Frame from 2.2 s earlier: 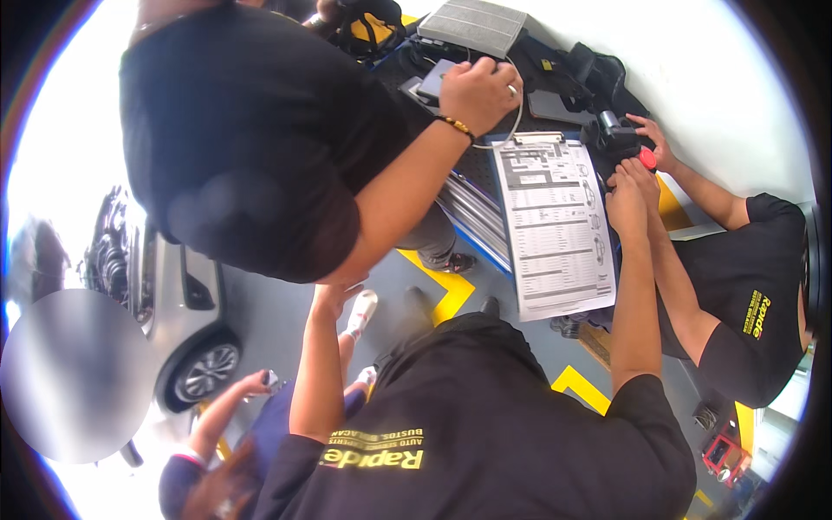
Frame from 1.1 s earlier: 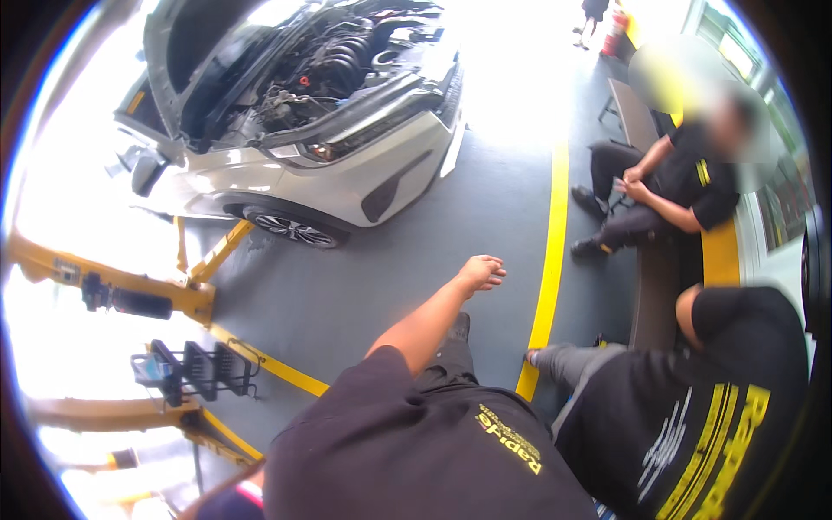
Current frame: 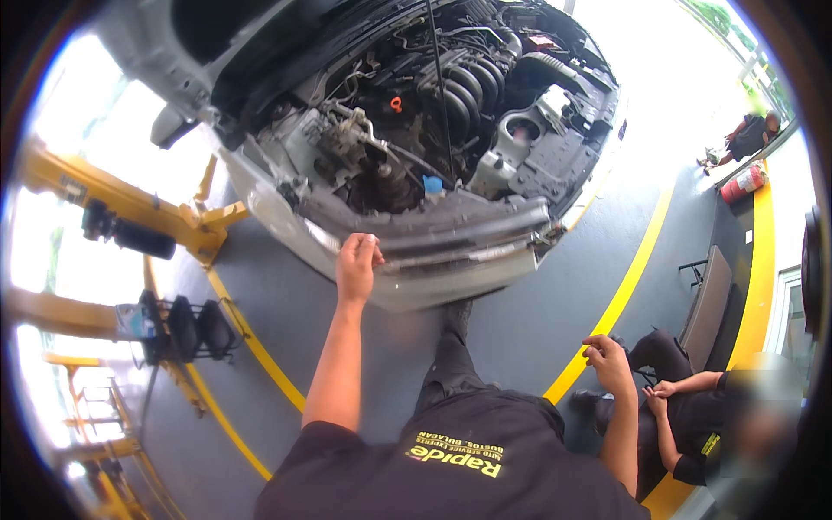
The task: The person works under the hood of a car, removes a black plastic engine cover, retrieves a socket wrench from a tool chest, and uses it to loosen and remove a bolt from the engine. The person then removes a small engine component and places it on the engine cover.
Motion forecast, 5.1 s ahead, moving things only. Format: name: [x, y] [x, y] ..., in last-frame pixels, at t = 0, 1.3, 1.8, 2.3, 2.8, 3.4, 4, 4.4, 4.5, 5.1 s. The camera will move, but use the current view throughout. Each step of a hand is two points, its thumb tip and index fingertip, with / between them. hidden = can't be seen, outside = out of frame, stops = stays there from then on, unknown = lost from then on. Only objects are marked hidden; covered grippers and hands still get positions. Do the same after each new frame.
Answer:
left hand: [371, 237]/[377, 244] [353, 103]/[352, 105] [398, 91]/[396, 84] [397, 92]/[394, 86] [397, 92]/[393, 86] [397, 93]/[386, 89] [400, 96]/[392, 87] [399, 94]/[391, 86] [399, 96]/[395, 88] [388, 94]/[391, 89]
right hand: [592, 349]/[588, 344] [500, 193]/[498, 191] [490, 200]/[493, 202] [488, 202]/[489, 203] stops

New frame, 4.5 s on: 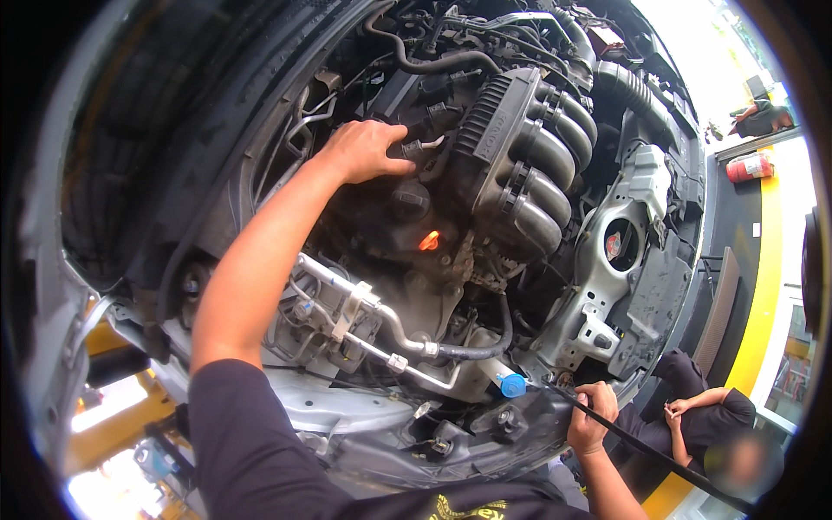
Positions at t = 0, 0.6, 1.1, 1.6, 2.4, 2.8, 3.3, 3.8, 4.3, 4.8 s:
left hand: [410, 167]/[394, 142] [388, 170]/[386, 148] [351, 170]/[354, 153] [405, 341]/[395, 313] [426, 247]/[412, 234] [398, 163]/[379, 145] [397, 164]/[387, 144] [393, 160]/[384, 143] [392, 156]/[381, 138] [397, 152]/[382, 129]
right hand: [581, 396]/[583, 394] [582, 398]/[582, 397] [581, 389]/[581, 387] [620, 408]/[612, 398] [464, 118]/[451, 120] [395, 145]/[404, 152] [405, 154]/[408, 159] [390, 150]/[396, 156] [382, 143]/[386, 149] [382, 138]/[392, 135]

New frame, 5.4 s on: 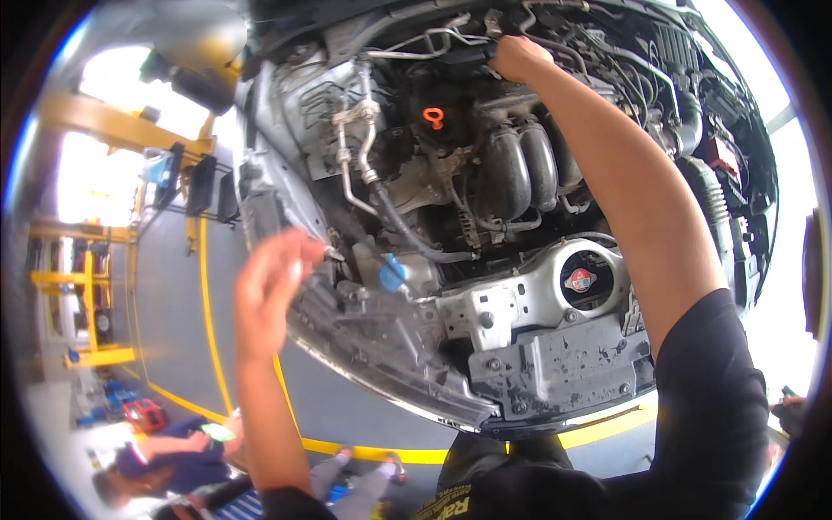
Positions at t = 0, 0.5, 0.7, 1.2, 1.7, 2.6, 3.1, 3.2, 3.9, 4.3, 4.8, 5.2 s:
black printed fender cover: hidden [365, 516] [365, 516] [365, 516] [365, 516] [375, 499] outside outside outside hidden outside outside
left hand: [297, 264]/[301, 236] [350, 492]/[357, 478] [334, 487]/[337, 478] outside outside [380, 506]/[380, 507] outside outside outside outside outside [362, 516]/[370, 519]
right hand: [503, 58]/[501, 56] [537, 139]/[519, 122] [443, 491]/[435, 452] [324, 505]/[331, 493] outside/[351, 519] [429, 518]/[435, 515] outside outside unknown

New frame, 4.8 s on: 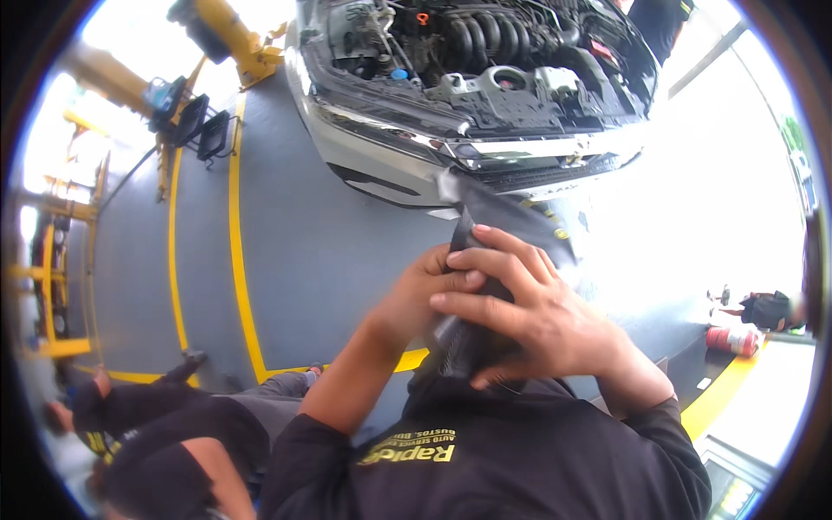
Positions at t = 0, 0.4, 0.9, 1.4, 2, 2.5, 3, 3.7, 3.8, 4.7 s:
black printed fender cover: [501, 240] [472, 268] [487, 172] [458, 117] [455, 118] [439, 120] stops
left hand: [470, 279]/[494, 264] [369, 257]/[378, 255] [292, 156]/[303, 149] [392, 94]/[393, 93] [366, 46]/[364, 52] [437, 18]/[438, 11] [438, 18]/[433, 11] outside outside [369, 401]/[372, 397]
right hand: [497, 377]/[463, 304] [590, 236]/[592, 235] [639, 153]/[635, 161] [558, 114]/[564, 106] [559, 99]/[561, 102] [493, 19]/[493, 17] [459, 5]/[459, 7] outside/[467, 0] [469, 0]/[469, 2] [406, 190]/[402, 190]

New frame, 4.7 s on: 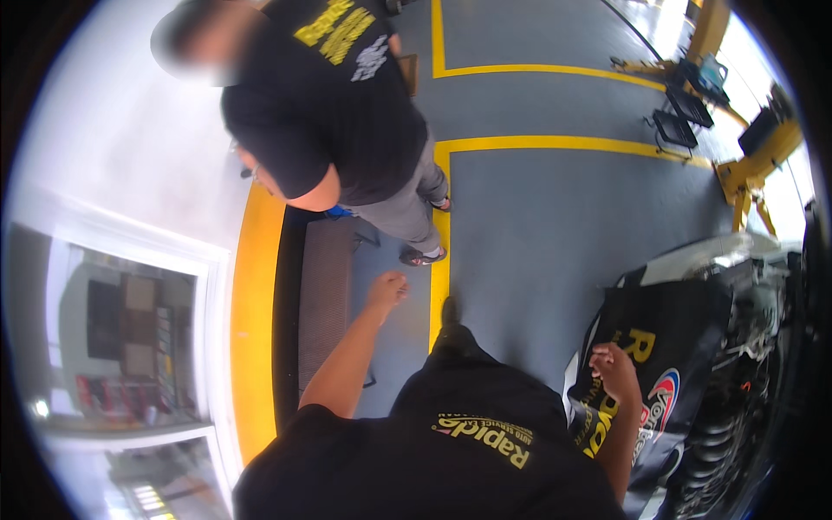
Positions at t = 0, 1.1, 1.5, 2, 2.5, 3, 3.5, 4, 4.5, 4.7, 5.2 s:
clipboard with inspection form: hidden [365, 44] [365, 44] [365, 44] [362, 58] [360, 74] [341, 74] stops
blue tool chest drawer with socket set: hidden [373, 63] [373, 63] [373, 63] [372, 84] [391, 84] [396, 85] [381, 92] stops
ratchet wrench with teal handle: hidden hidden hidden hidden hidden hidden [392, 66] [395, 69] [390, 31] [408, 37] [400, 41]
left hand: [406, 278]/[409, 279] [456, 237]/[458, 244] [493, 138]/[487, 144] [368, 93]/[368, 99] [364, 102]/[365, 109] [395, 97]/[398, 102] [418, 89]/[422, 94] [413, 74]/[427, 80] [388, 56]/[383, 57] [388, 57]/[385, 59] [379, 66]/[376, 70]
right hand: [595, 357]/[596, 352] [415, 65]/[411, 71] [389, 67]/[387, 73] [398, 24]/[396, 33] [385, 30]/[384, 34] [383, 34]/[384, 37] [394, 25]/[392, 26] [394, 72]/[388, 72] [383, 34]/[384, 38] [396, 39]/[395, 45] [390, 43]/[388, 49]

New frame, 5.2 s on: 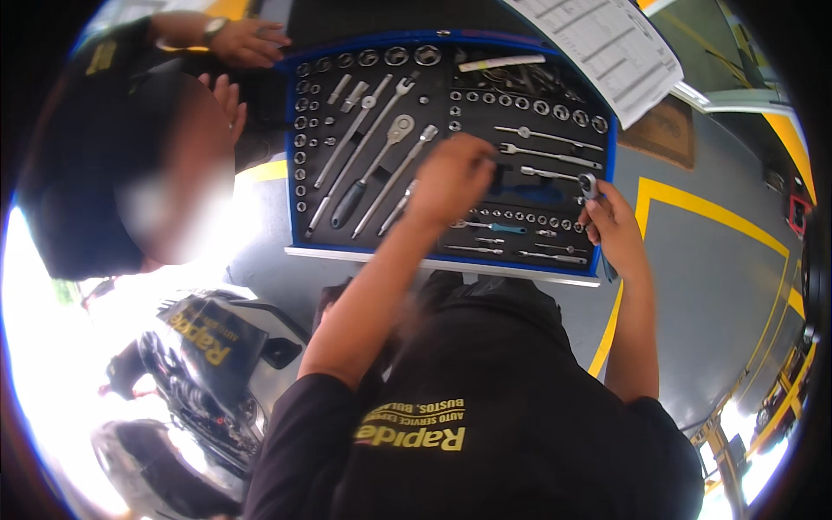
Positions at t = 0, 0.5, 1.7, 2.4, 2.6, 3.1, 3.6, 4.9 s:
ratchet wrench with teal handle: [598, 221] [580, 190] [585, 173] [587, 192] [460, 236] [231, 412] [182, 377] [150, 386]
chrome extension bar: [551, 174] [551, 174] [538, 170] [495, 199] [352, 294] [231, 428] [201, 399] [154, 394]
small chrome socket: hidden hidden hidden [437, 209] [355, 274] [252, 412] hidden hidden
left hand: [489, 164]/[486, 152] [468, 223]/[470, 212] [465, 98]/[458, 85] [418, 198]/[443, 198] [335, 269]/[357, 260] [247, 412]/[249, 408] [209, 396]/[212, 385] [158, 388]/[160, 382]
right hand: [591, 201]/[589, 184] [573, 187]/[566, 165] [554, 179]/[556, 162] [522, 178]/[521, 170] [394, 248]/[395, 237] [229, 425]/[229, 420] [175, 391]/[188, 388] [149, 395]/[155, 390]

